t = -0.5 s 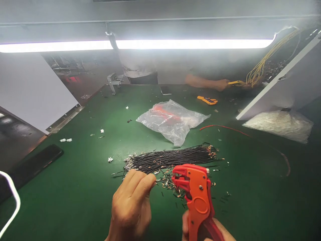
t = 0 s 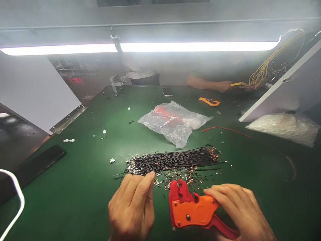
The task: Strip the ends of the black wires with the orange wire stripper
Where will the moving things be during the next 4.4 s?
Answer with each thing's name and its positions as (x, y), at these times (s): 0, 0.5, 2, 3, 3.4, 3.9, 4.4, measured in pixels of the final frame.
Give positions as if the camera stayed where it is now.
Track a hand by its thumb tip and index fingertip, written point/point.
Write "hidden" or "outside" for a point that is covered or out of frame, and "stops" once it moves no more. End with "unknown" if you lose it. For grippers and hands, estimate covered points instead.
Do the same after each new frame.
orange and red wire stripper: (193, 212) (189, 224) (191, 220) (198, 183) (204, 169) (191, 187) (190, 188)
single black wire: hidden hidden hidden (117, 182) (114, 193) (106, 187) hidden
left hand: (147, 181)/(156, 175) (168, 197)/(176, 195) (170, 199)/(177, 195) (144, 176)/(149, 169) (155, 179)/(162, 179) (150, 182)/(154, 183) (154, 190)/(159, 190)
right hand: (215, 215)/(202, 197) outside/(188, 195) (208, 192)/(201, 181) (210, 203)/(199, 178) (215, 206)/(201, 187) outside/(181, 202) outside/(174, 206)

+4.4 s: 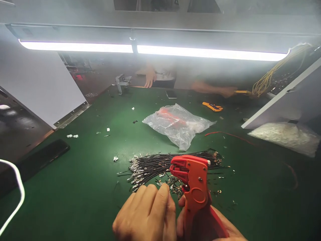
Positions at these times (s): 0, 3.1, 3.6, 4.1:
orange and red wire stripper: (197, 189) (195, 190) (201, 195) (208, 200)
single black wire: hidden (123, 196) (168, 185) (170, 189)
left hand: (160, 189)/(166, 189) (170, 199)/(178, 200) (156, 185)/(167, 188) (162, 187)/(171, 194)
right hand: outside/(179, 207) (207, 232)/(186, 227) unknown

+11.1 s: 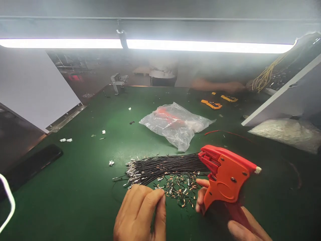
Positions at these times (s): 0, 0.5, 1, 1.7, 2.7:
orange and red wire stripper: (227, 184) (219, 176) (199, 180) (225, 170) (213, 188)
single black wire: (113, 193) (127, 204) (140, 216) hidden hidden
left hand: (155, 195)/(164, 197) (177, 213)/(188, 214) (182, 217)/(190, 219) unknown
right hand: (227, 218)/(200, 187) (214, 216)/(201, 203) (205, 210)/(193, 213) (212, 196)/(202, 190) (237, 240)/(217, 177)

